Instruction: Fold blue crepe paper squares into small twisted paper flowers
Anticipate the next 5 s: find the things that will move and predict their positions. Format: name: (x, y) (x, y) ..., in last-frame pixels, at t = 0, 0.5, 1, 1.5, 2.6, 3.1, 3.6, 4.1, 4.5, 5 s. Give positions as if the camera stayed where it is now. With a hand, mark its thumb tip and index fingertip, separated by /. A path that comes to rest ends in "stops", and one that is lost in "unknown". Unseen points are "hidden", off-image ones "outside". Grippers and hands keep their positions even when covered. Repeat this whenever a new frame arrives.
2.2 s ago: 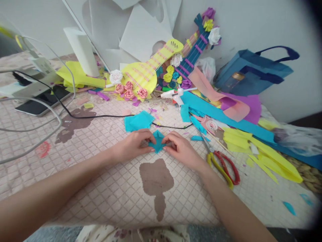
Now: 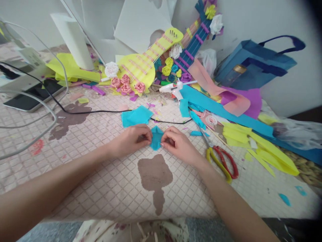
left hand: (150, 141)/(150, 144) (151, 140)/(152, 142) (150, 139)/(151, 142) (149, 140)/(151, 142) (150, 139)/(151, 141) (152, 139)/(153, 141) (152, 139)/(152, 141) (152, 147)/(152, 148) (147, 144)/(147, 148) (146, 145)/(147, 147)

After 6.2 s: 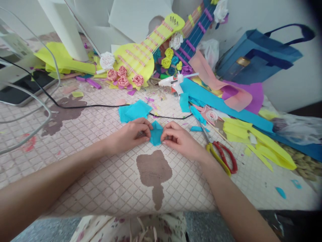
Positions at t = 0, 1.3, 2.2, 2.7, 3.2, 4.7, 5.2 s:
left hand: (149, 138)/(148, 141) (151, 137)/(150, 140) (151, 136)/(151, 139) (150, 136)/(151, 137) (151, 136)/(153, 139) (153, 135)/(152, 139) (147, 131)/(149, 130)
right hand: (165, 142)/(162, 143) (161, 139)/(162, 140) (160, 139)/(161, 140) (160, 139)/(161, 138) (159, 143)/(158, 139) (155, 141)/(158, 138) (154, 142)/(157, 135)

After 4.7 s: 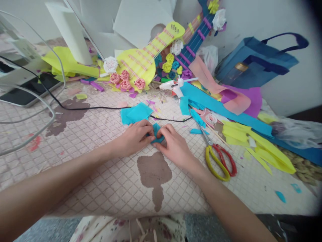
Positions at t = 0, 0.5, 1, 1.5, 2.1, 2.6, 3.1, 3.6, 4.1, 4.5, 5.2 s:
folded blue crepe paper square: (157, 133) (155, 134) (156, 135) (156, 136) (152, 133) (155, 133) (153, 137) stops
left hand: (154, 137)/(153, 140) (148, 133)/(150, 132) (156, 141)/(152, 134) (153, 131)/(150, 128) (152, 129)/(151, 124) (155, 136)/(154, 130) (145, 139)/(146, 130) (142, 135)/(142, 135) (144, 143)/(146, 145) (142, 143)/(145, 142) (143, 141)/(144, 143)
right hand: (155, 143)/(159, 140) (155, 144)/(158, 137) (164, 139)/(162, 132) (169, 127)/(168, 128) (159, 131)/(162, 130) (162, 125)/(165, 129) (162, 138)/(164, 130) (165, 137)/(165, 137) (160, 144)/(158, 146) stops

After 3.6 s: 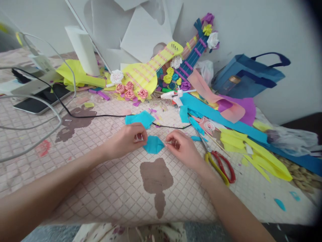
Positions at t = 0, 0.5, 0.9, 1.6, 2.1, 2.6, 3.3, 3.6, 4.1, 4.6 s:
left hand: (146, 142)/(146, 142) (147, 149)/(149, 151) (145, 149)/(148, 148) (146, 147)/(147, 149) (146, 146)/(146, 149) (146, 146)/(146, 148) (145, 145)/(145, 149) (145, 145)/(145, 149) (145, 144)/(149, 147) (153, 146)/(146, 146)
right hand: (167, 144)/(167, 144) (162, 150)/(159, 153) (163, 148)/(160, 151) (162, 150)/(161, 152) (161, 149)/(162, 150) (162, 148)/(162, 150) (162, 148)/(162, 150) (162, 149)/(162, 150) (161, 148)/(159, 149) (162, 147)/(160, 148)

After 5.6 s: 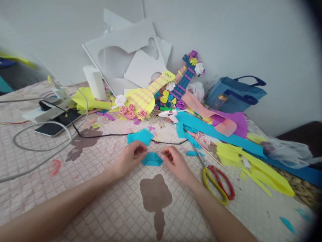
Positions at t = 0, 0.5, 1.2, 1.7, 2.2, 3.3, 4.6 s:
folded blue crepe paper square: (151, 159) (151, 159) (151, 159) (151, 161) (151, 150) (153, 166) (153, 163)
left hand: (146, 152)/(146, 152) (142, 152)/(144, 154) (142, 154)/(142, 154) (143, 159)/(145, 159) (147, 153)/(143, 153) (151, 159)/(150, 156) (147, 165)/(146, 168)
right hand: (163, 156)/(162, 155) (162, 157)/(162, 156) (161, 159)/(162, 158) (160, 160)/(161, 160) (160, 150)/(157, 146) (159, 160)/(156, 160) (160, 166)/(159, 168)

